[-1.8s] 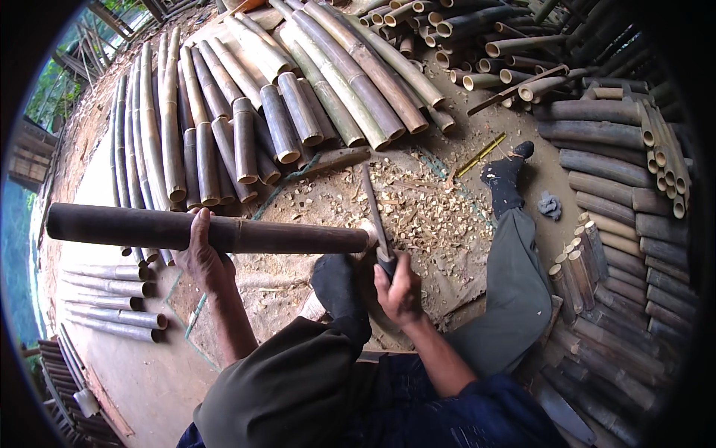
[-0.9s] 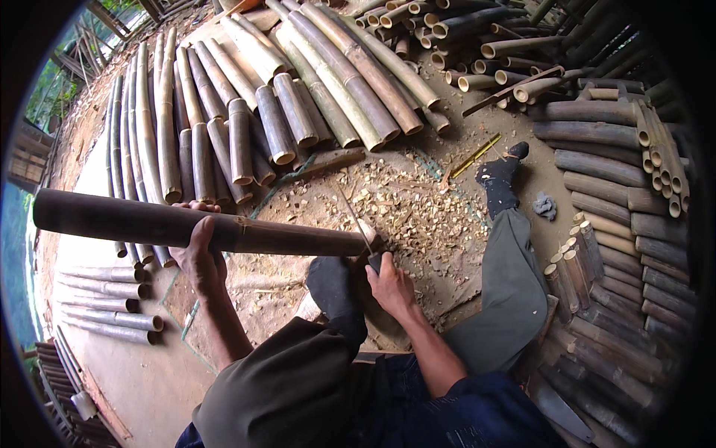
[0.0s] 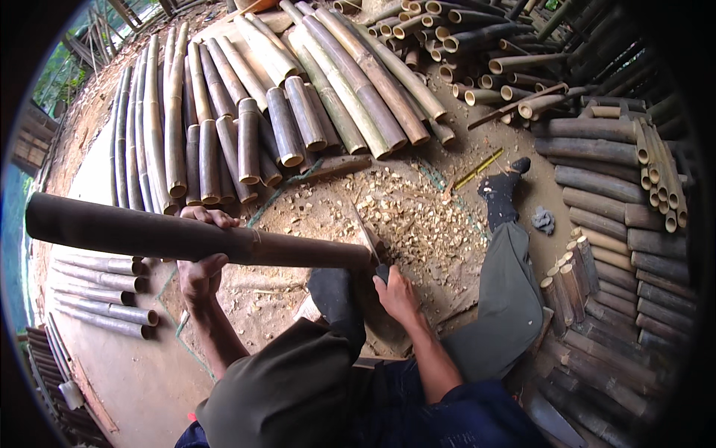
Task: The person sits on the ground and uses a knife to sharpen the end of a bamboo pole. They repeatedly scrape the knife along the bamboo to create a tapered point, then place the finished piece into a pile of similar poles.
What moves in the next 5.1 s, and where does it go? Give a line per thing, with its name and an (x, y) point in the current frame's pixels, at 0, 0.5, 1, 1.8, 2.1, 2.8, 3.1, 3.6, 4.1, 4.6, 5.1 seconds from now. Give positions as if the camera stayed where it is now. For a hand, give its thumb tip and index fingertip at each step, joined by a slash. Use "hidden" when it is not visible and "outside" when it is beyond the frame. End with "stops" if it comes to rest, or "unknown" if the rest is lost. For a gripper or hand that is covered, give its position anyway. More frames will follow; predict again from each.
dark-handled knife: (369, 243) (411, 248) (404, 247) (400, 250) (402, 250) (408, 233) (381, 239) (363, 236) (361, 237) (359, 227) (376, 239)
dark gray-brown bamboo pole: (207, 241) (256, 135) (323, 131) (321, 91) stops
dark purple-brown bamboo pole: (356, 82) (356, 82) (356, 82) (354, 74) (339, 71) (285, 184) (227, 212) (233, 223) (226, 220) (222, 224) (221, 224)
left hand: (223, 255)/(203, 209) (354, 235)/(336, 192) (356, 179)/(337, 174) (388, 137)/(381, 98) (357, 113)/(354, 109) (250, 137)/(255, 139) (217, 186)/(209, 190) (215, 195)/(204, 201) (214, 199)/(206, 198) (203, 200)/(192, 197) (207, 210)/(194, 192)
right hand: (375, 276)/(389, 274) (399, 270)/(412, 269) (396, 271)/(409, 271) (389, 273)/(403, 275) (391, 273)/(406, 273) (401, 269)/(407, 266) (384, 277)/(394, 268) (373, 272)/(386, 266) (368, 273)/(382, 270) (367, 272)/(382, 266) (373, 275)/(387, 268)

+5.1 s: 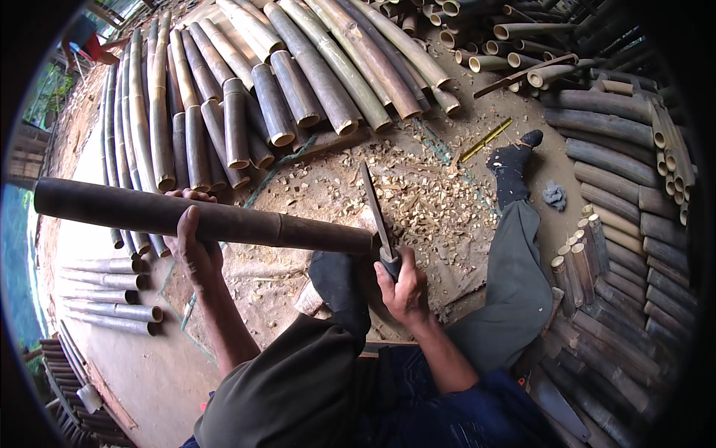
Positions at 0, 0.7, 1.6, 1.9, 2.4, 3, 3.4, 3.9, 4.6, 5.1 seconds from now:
dark-handled knife: (379, 224) (360, 210) (365, 214) (359, 207) (372, 205) (392, 203) (379, 215) (366, 223) (371, 209) (377, 210)
dark purple-brown bamboo pole: (209, 221) (206, 221) (211, 229) (203, 220) (203, 221) (208, 231) (203, 228) (200, 224) (205, 234) (202, 233)
left hand: (192, 209)/(178, 190) (187, 199)/(180, 195) (177, 209)/(173, 208) (179, 200)/(174, 192) (186, 209)/(174, 193) (166, 213)/(169, 208) (175, 207)/(177, 206) (184, 209)/(171, 194) (172, 214)/(173, 211) (180, 220)/(169, 205)
right hand: (377, 264)/(392, 255) (371, 258)/(383, 251) (372, 262)/(388, 254) (367, 255)/(384, 250) (373, 256)/(388, 248) (391, 252)/(401, 248) (379, 263)/(392, 248) (373, 261)/(388, 257) (376, 261)/(391, 253) (379, 265)/(392, 254)

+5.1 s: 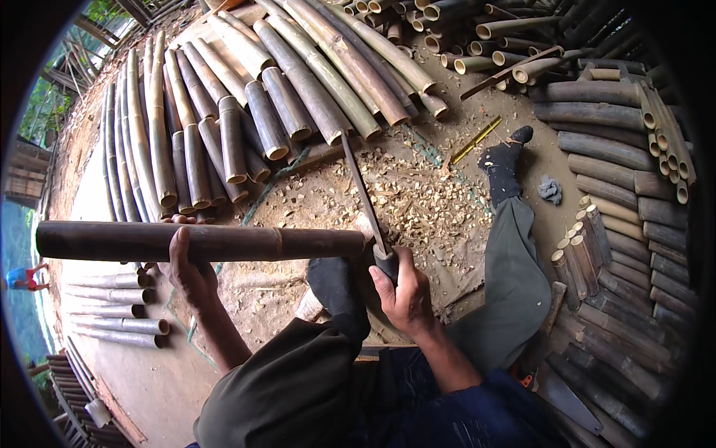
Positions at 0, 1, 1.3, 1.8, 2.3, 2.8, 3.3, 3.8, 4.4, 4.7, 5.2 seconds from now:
dark-handled knife: (370, 214) (374, 222) (369, 207) (380, 215) (399, 220) (409, 222) (411, 219) (405, 222) (368, 227) (363, 230) (357, 223)
dark purple-brown bamboo pole: (205, 243) (204, 239) (200, 242) (201, 254) (249, 221) (287, 212) (286, 208) (198, 205) (222, 238) (219, 234) (213, 229)
left hand: (183, 230)/(172, 217) (186, 231)/(172, 214) (185, 239)/(168, 214) (194, 270)/(173, 229) (190, 239)/(196, 233) (310, 238)/(297, 219) (290, 224)/(280, 201) (171, 176)/(171, 167) (202, 216)/(200, 218) (205, 211)/(204, 211) (206, 213)/(200, 210)
right hand: (375, 267)/(388, 257) (369, 261)/(385, 258) (371, 257)/(385, 245) (375, 259)/(390, 256) (394, 253)/(404, 255) (399, 245)/(403, 252) (400, 245)/(405, 250) (397, 248)/(405, 252) (374, 264)/(386, 256) stops

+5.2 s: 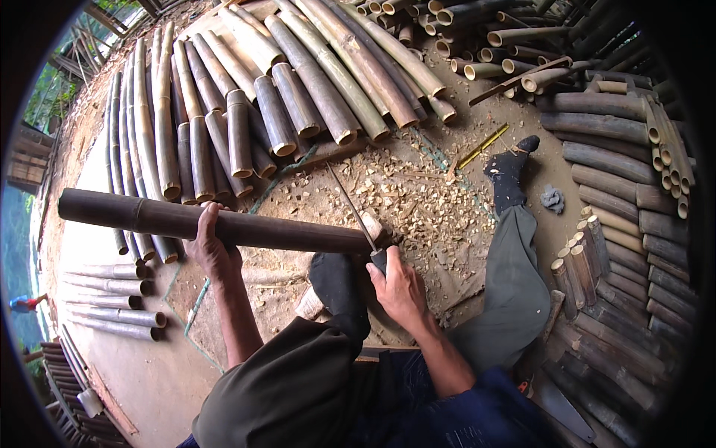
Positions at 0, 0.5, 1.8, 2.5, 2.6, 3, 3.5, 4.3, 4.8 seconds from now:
left hand: (211, 208)/(204, 205) (213, 215)/(197, 204) (205, 220)/(189, 205) (197, 206)/(187, 202) (195, 212)/(183, 204) (184, 214)/(183, 206) (189, 218)/(178, 207) (181, 212)/(179, 207) (184, 218)/(172, 207)

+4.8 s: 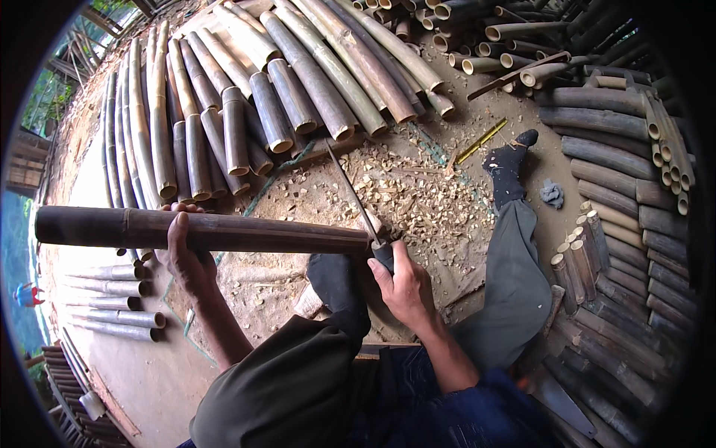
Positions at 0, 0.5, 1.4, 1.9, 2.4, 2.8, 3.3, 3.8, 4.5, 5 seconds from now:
dark-handled knife: (364, 214) (375, 207) (369, 214) (378, 206) (399, 212) (416, 223) (409, 222) (411, 224) (412, 219) (420, 220)
dark purple-brown bamboo pole: (206, 231) (211, 236) (210, 240) (209, 242) (195, 227) (272, 113) (311, 47) (324, 57) stops
reddish-brown bamboo pole: (366, 55) (366, 55) (366, 55) (366, 55) (366, 55) (366, 55) (366, 55) (366, 55) (363, 54) (351, 51)
left hand: (182, 216)/(170, 204) (176, 213)/(174, 212) (173, 223)/(169, 220) (176, 235)/(163, 214) (197, 226)/(172, 185) (359, 202)/(338, 183) (360, 94)/(322, 90) (397, 92)/(368, 63) (413, 96)/(371, 87) (385, 94)/(379, 88)
right hand: (373, 261)/(389, 254) (382, 257)/(394, 250) (376, 262)/(391, 254) (378, 259)/(393, 252) (392, 254)/(404, 248) (406, 256)/(424, 251) (401, 258)/(420, 253) (401, 259)/(422, 251) (403, 255)/(424, 246) (644, 357)/(601, 358)

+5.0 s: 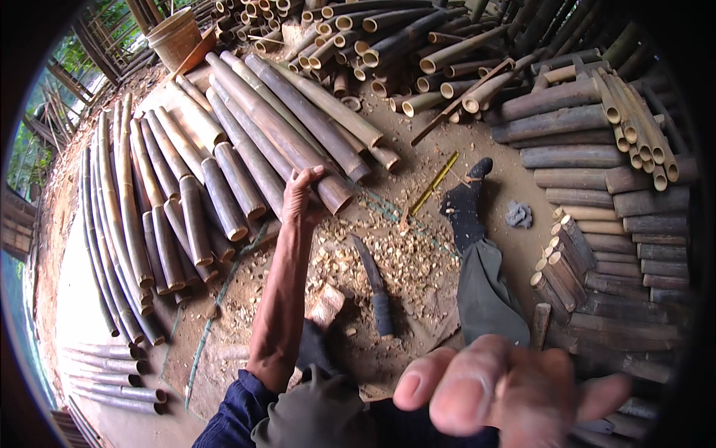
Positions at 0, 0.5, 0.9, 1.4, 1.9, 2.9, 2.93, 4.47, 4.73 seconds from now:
dark-handled knife: (375, 282) (375, 282) (375, 282) (378, 279) (345, 301) (322, 290) (321, 290) (350, 297) (351, 294)
reddish-brown bamboo pole: (280, 132) (207, 245) (208, 274) (188, 304) (191, 315) (192, 316) (191, 317) (191, 314) (218, 316)
left hand: (318, 170)/(315, 162) (187, 233)/(192, 228) (154, 272)/(168, 261) (172, 295)/(171, 288) (172, 298)/(166, 299) (172, 298)/(167, 298) (172, 299)/(167, 299) (157, 317)/(171, 290) (151, 309)/(176, 281)

